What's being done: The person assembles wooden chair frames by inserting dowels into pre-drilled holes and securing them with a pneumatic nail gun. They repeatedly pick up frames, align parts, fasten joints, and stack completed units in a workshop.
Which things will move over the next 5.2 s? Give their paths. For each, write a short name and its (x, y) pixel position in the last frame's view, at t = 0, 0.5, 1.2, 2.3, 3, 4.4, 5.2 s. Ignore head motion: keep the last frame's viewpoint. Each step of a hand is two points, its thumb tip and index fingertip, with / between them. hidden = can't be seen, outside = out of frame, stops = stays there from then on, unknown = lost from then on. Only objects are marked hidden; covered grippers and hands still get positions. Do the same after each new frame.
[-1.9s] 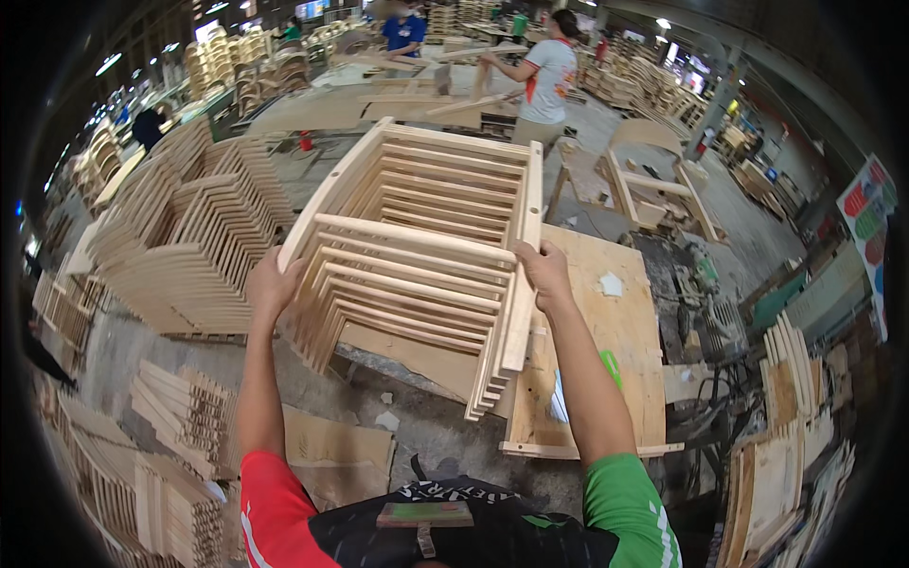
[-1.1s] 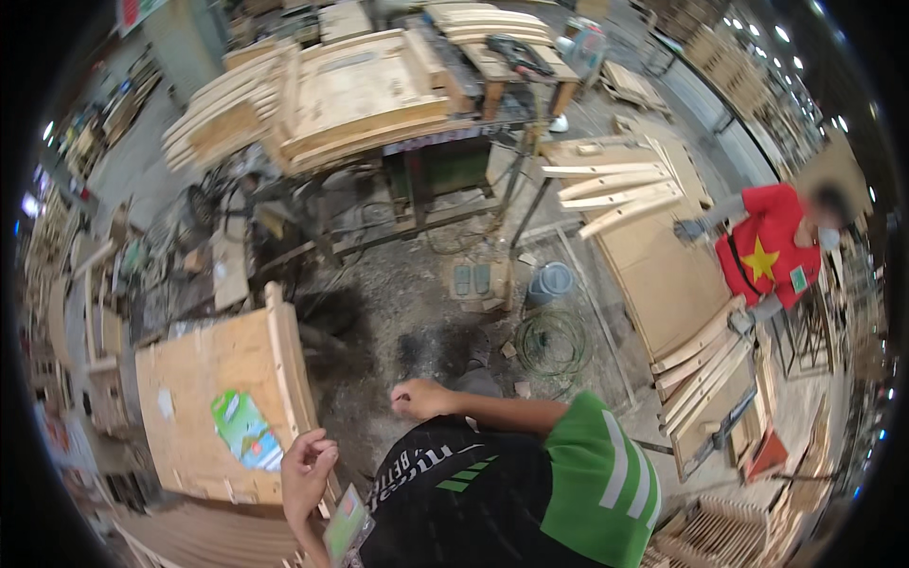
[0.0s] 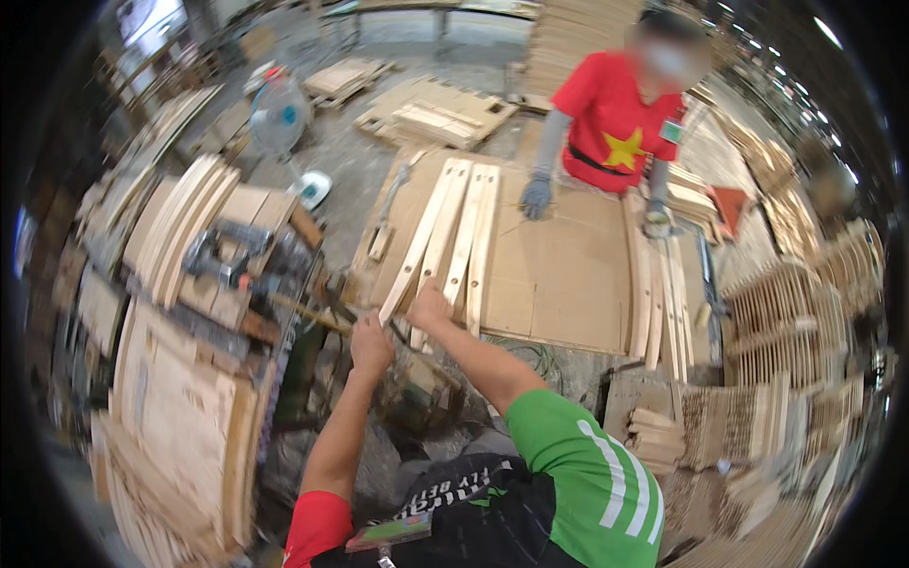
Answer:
curved wooden side rail with holes: (420, 239) (431, 222) (135, 403) (163, 475) (170, 480) stops
curved wooden side rail with holes: (445, 231) (450, 236) (183, 301) (122, 370) stops
round wooden dowel: hidden hidden hidden hidden hidden (152, 553) (184, 435)
left hand: (389, 332)/(374, 309) (420, 299)/(418, 300) (239, 487)/(244, 485) (212, 508)/(215, 519) (227, 525)/(226, 535) (211, 505)/(212, 511) (178, 434)/(184, 431)
right hand: (408, 314)/(431, 286) (424, 307)/(429, 306) (323, 397)/(317, 377) (181, 420)/(177, 409) (183, 489)/(185, 480) (153, 517)/(149, 511) (184, 377)/(172, 369)

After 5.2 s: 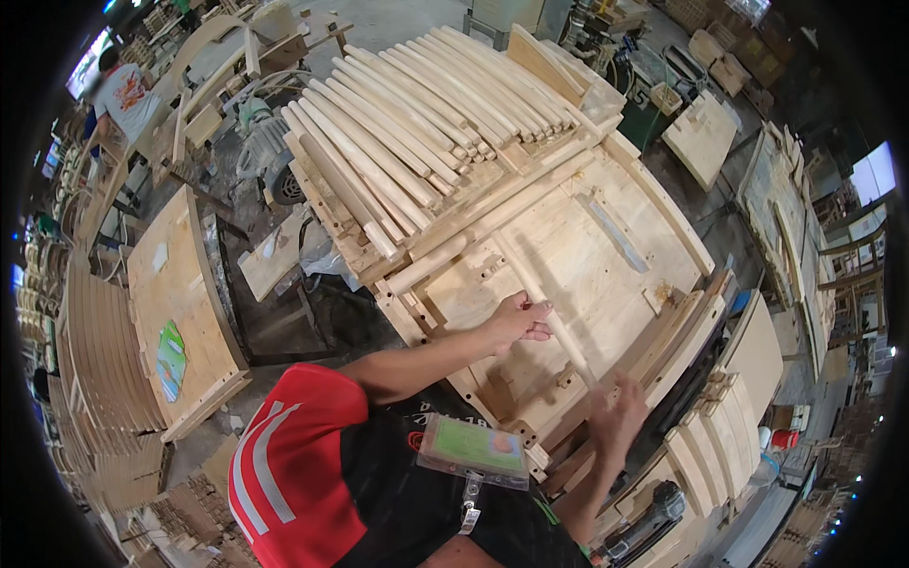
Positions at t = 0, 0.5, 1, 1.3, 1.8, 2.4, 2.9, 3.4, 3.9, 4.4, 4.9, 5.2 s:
curved wooden side rail with holes: (497, 220) (497, 220) (497, 220) (497, 220) (509, 212) (518, 211) (515, 214) (515, 214) (515, 214) (515, 214) (534, 198) (523, 199)
round wooden dowel: (544, 305) (522, 306) (532, 316) (529, 313) (538, 314) (537, 323) (546, 327) stops
flat curved wooden slat: (686, 478) (686, 478) (686, 478) (686, 478) (686, 478) (686, 478) (686, 478) (691, 476) (679, 413) (612, 304) (645, 232) (639, 227)
left hand: (549, 304)/(549, 305) (527, 300)/(525, 307) (530, 300)/(526, 304) (525, 302)/(518, 302) (424, 288)/(421, 272) (425, 296)/(430, 271) (505, 343)/(514, 328) (495, 350)/(500, 339) (589, 399)/(596, 387) (598, 265)/(600, 286) (550, 214)/(547, 199) (544, 214)/(540, 201)
right hand: (599, 390)/(618, 373) (557, 365)/(564, 349) (531, 324)/(541, 316) (527, 317)/(538, 313) (531, 320)/(545, 314) (520, 318)/(534, 315) (681, 440)/(689, 442) (676, 430)/(690, 411) (604, 376)/(619, 358) (608, 329)/(636, 302) (642, 240)/(655, 222) (635, 233)/(646, 216)

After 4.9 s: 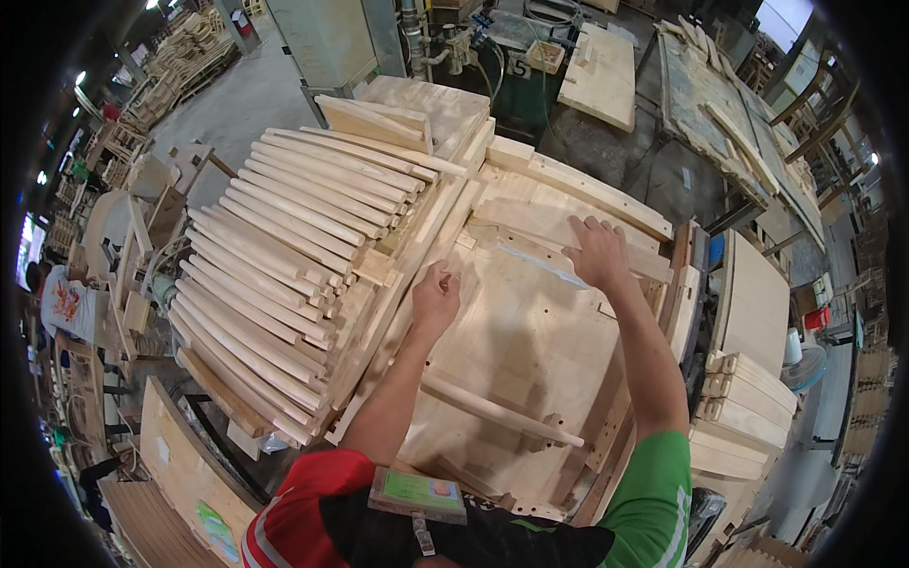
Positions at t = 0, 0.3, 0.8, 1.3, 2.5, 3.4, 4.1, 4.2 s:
curved wooden side rail with holes: (430, 270) (425, 269) (423, 262) (426, 261) (416, 286) stops
curved wooden side rail with holes: (682, 319) (682, 319) (682, 319) (682, 319) (608, 401) (617, 382) (618, 370) (617, 369)
flat curved wooden slat: (568, 237) (560, 233) (551, 245) stops
left hand: (455, 276)/(446, 261) (450, 278)/(441, 264) (441, 275)/(438, 264) (451, 271)/(452, 267) (545, 436)/(547, 424) (609, 308)/(607, 279) (606, 278)/(610, 255) (605, 278)/(609, 255)
right hand: (567, 251)/(574, 223) (557, 247)/(562, 219) (531, 241)/(538, 230) (609, 438)/(636, 423) (565, 463)/(578, 468) (563, 468)/(574, 473) stops

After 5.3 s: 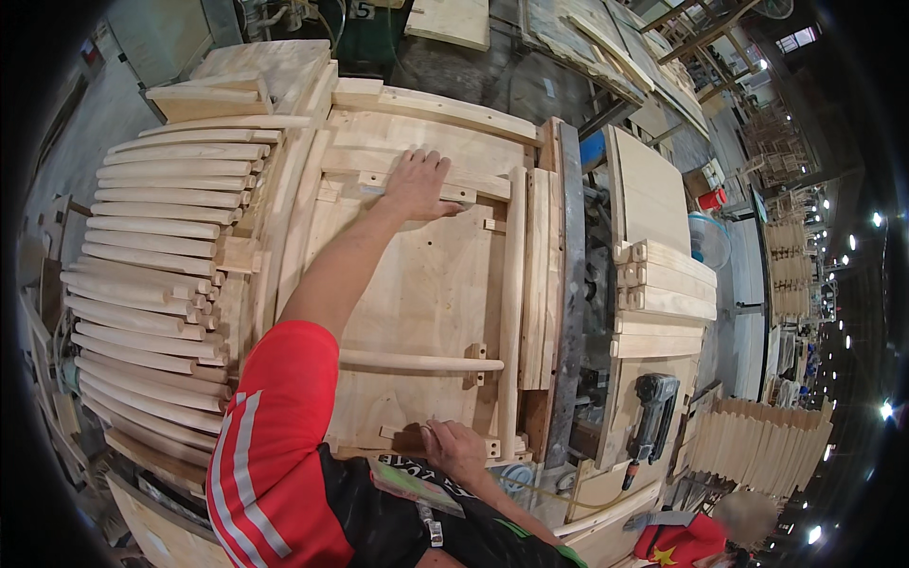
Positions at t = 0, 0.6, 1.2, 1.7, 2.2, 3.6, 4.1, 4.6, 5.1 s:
pneumatic nail gun: (652, 415) (652, 415) (652, 415) (654, 401) (514, 422) (384, 364) (355, 348) (404, 371) (599, 409)
left hand: (459, 209)/(444, 161) (463, 210)/(445, 163) (460, 211)/(443, 158) (502, 237)/(477, 205) (475, 407)/(483, 415) (343, 383)/(370, 381) (315, 371)/(341, 366) (338, 380)/(359, 375) (332, 418)/(310, 397)
right hand: (424, 431)/(430, 425) (427, 429)/(433, 425) (457, 437)/(458, 433) (643, 412)/(665, 401) (499, 461)/(520, 424) (402, 418)/(370, 378) (371, 402)/(340, 362) (405, 435)/(389, 386) (591, 440)/(611, 433)

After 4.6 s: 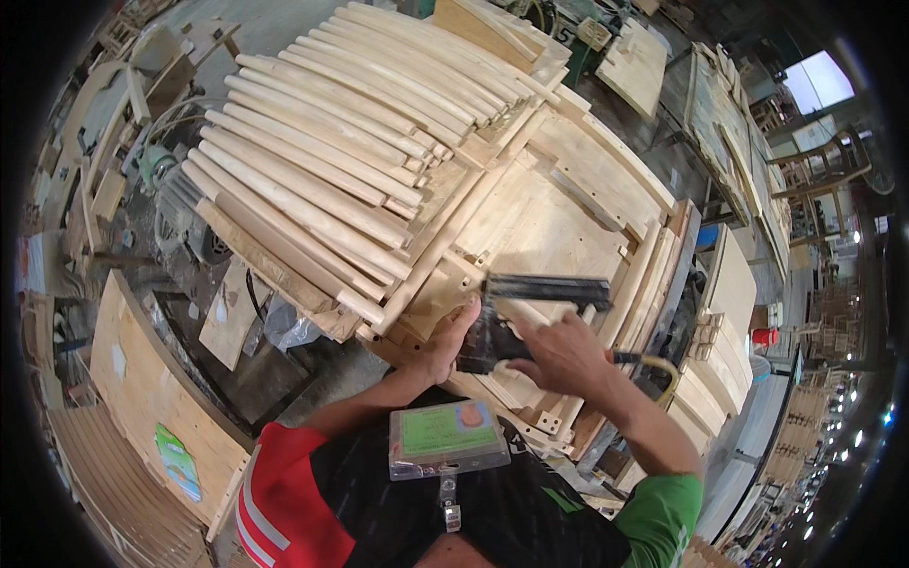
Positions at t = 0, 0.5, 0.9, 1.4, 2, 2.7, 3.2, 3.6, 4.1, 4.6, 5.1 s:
curved wooden side rail with holes: (459, 217) (459, 217) (459, 217) (471, 210) (556, 223) hidden hidden hidden hidden hidden hidden
curved wooden side rail with holes: (625, 312) (625, 312) (625, 312) (626, 316) (732, 383) hidden hidden hidden hidden hidden hidden
round wooden dowel: (514, 305) (514, 305) (514, 305) (514, 305) (610, 355) (264, 556) hidden hidden hidden hidden hidden
flat curved wooden slat: (589, 177) (589, 177) (589, 177) (589, 177) (715, 194) hidden hidden hidden hidden hidden hidden
pneumatic nail gun: (528, 321) (644, 437) (678, 453) (671, 463) stops
left hand: (476, 298)/(488, 306) (440, 331)/(436, 301) (441, 336)/(434, 306) (439, 336)/(428, 301) (477, 329)/(465, 293) (239, 551)/(229, 528) outside/(174, 567) unknown
right hand: (512, 370)/(522, 321) (632, 452)/(646, 456) (667, 456)/(677, 462) (571, 384)/(578, 381) (643, 457)/(651, 451) outside unknown

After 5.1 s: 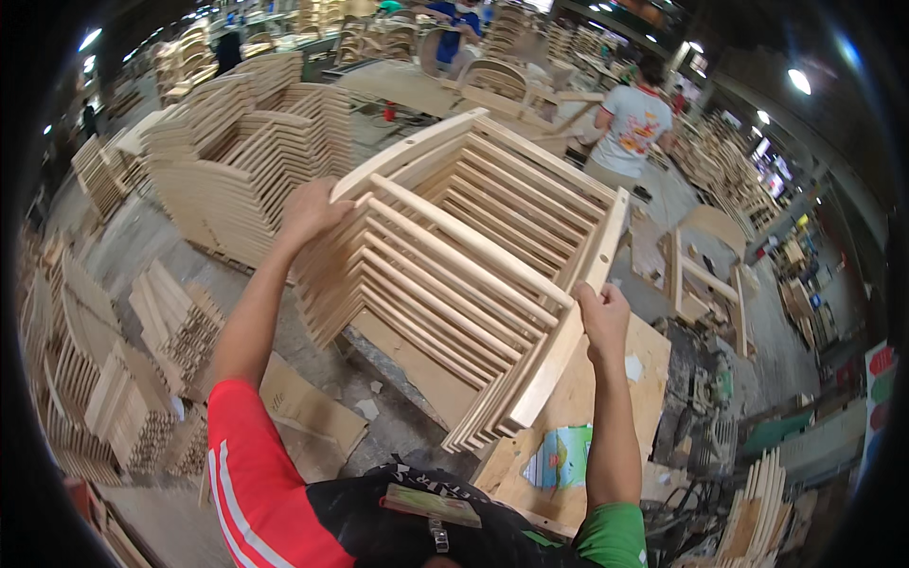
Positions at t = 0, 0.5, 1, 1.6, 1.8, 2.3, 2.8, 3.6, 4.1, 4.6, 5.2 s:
curved wooden side rail with holes: (391, 159) (400, 152) (443, 155) hidden hidden hidden hidden hidden hidden hidden hidden
round wooden dowel: (473, 239) (468, 242) (449, 224) hidden hidden hidden hidden hidden hidden hidden hidden
flat curved wooden slat: (547, 159) (555, 162) (641, 221) hidden hidden hidden hidden hidden hidden hidden hidden
pile of wooden dowels: (758, 506) (758, 506) (758, 506) (758, 506) (758, 506) (758, 506) (758, 510) (751, 507) (744, 513) (743, 519) (736, 517)
left hand: (349, 205)/(337, 192) (336, 205)/(328, 190) (353, 160)/(361, 143) (770, 415)/(746, 421) (779, 427)/(758, 434) (779, 418)/(762, 418) (769, 440)/(760, 450) (776, 447)/(765, 457) (783, 436)/(766, 443) (778, 462)/(767, 474) (780, 465)/(773, 472)
right hand: (578, 282)/(583, 297) (568, 283)/(576, 292) (604, 427)/(608, 410) outside outside outside (726, 560)/(722, 560) (737, 562)/(730, 564) outside (749, 565)/(743, 564) (758, 560)/(750, 558)

